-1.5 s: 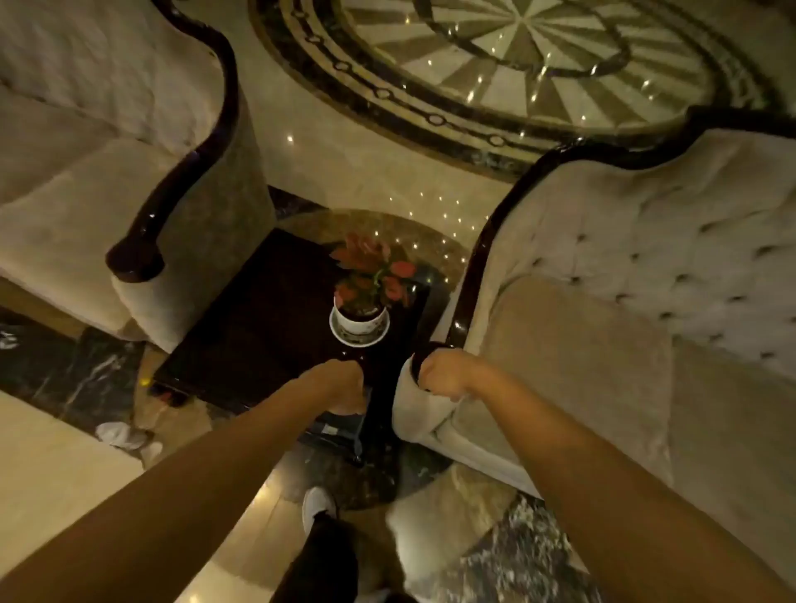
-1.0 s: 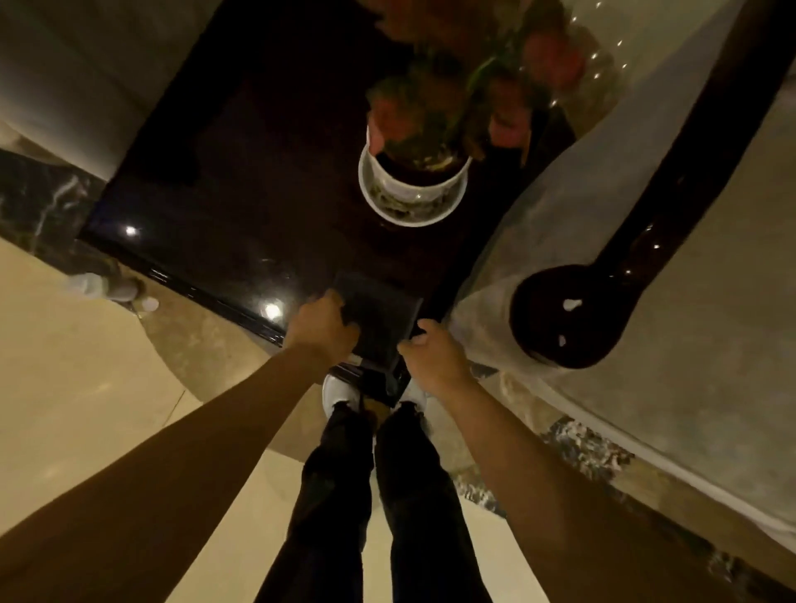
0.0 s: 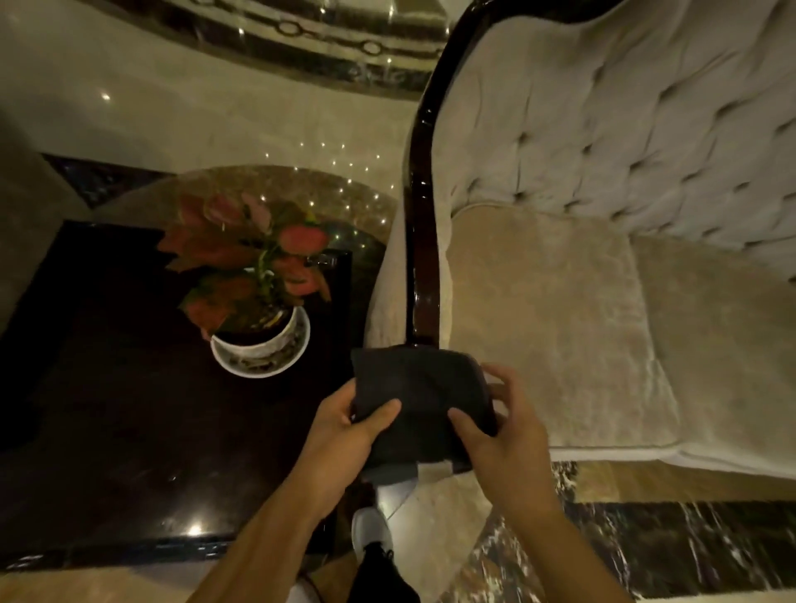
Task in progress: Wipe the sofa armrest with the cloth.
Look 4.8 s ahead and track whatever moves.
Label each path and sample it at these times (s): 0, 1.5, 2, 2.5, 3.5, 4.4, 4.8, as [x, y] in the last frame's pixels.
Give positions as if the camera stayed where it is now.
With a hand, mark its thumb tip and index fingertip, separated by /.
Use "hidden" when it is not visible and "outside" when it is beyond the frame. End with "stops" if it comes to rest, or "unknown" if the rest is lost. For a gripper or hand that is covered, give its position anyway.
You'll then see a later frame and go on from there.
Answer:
dark gray cloth: [419, 410] [404, 374] [406, 354] [408, 183] [580, 43] outside outside
right hand: [449, 411]/[469, 370] [382, 356]/[407, 315] [393, 331]/[410, 284] [388, 162]/[391, 118] outside outside outside

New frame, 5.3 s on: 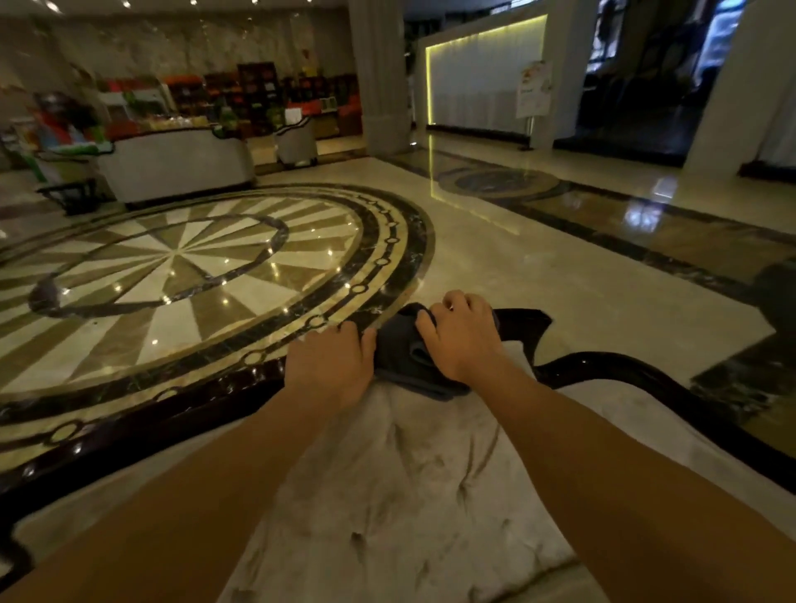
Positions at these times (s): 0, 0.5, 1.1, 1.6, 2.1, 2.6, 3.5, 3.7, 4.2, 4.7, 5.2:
dark gray cloth: [425, 352] [525, 338] [547, 390] [609, 376] outside outside outside outside outside outside hidden
left hand: [372, 332]/[356, 341] [521, 306]/[496, 308] [553, 323]/[535, 317] [579, 364]/[558, 368] outside/[755, 448] outside outside outside outside outside unknown
right hand: [422, 323]/[431, 317] [531, 300]/[523, 316] [533, 363]/[522, 363] [606, 351]/[598, 349] outside outside outside outside outside outside unknown

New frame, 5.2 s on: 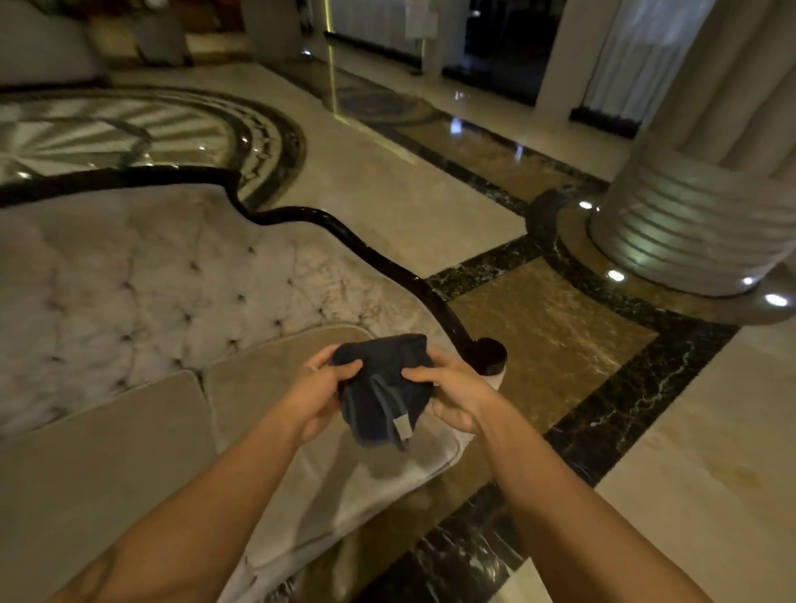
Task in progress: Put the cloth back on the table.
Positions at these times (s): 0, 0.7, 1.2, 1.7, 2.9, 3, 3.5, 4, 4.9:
dark gray cloth: [383, 385] [328, 521] outside hidden hidden hidden outside outside outside
left hand: [363, 366]/[363, 352] [276, 490]/[268, 473] outside unknown
right hand: [399, 375]/[399, 350] [350, 483]/[331, 467] outside unknown

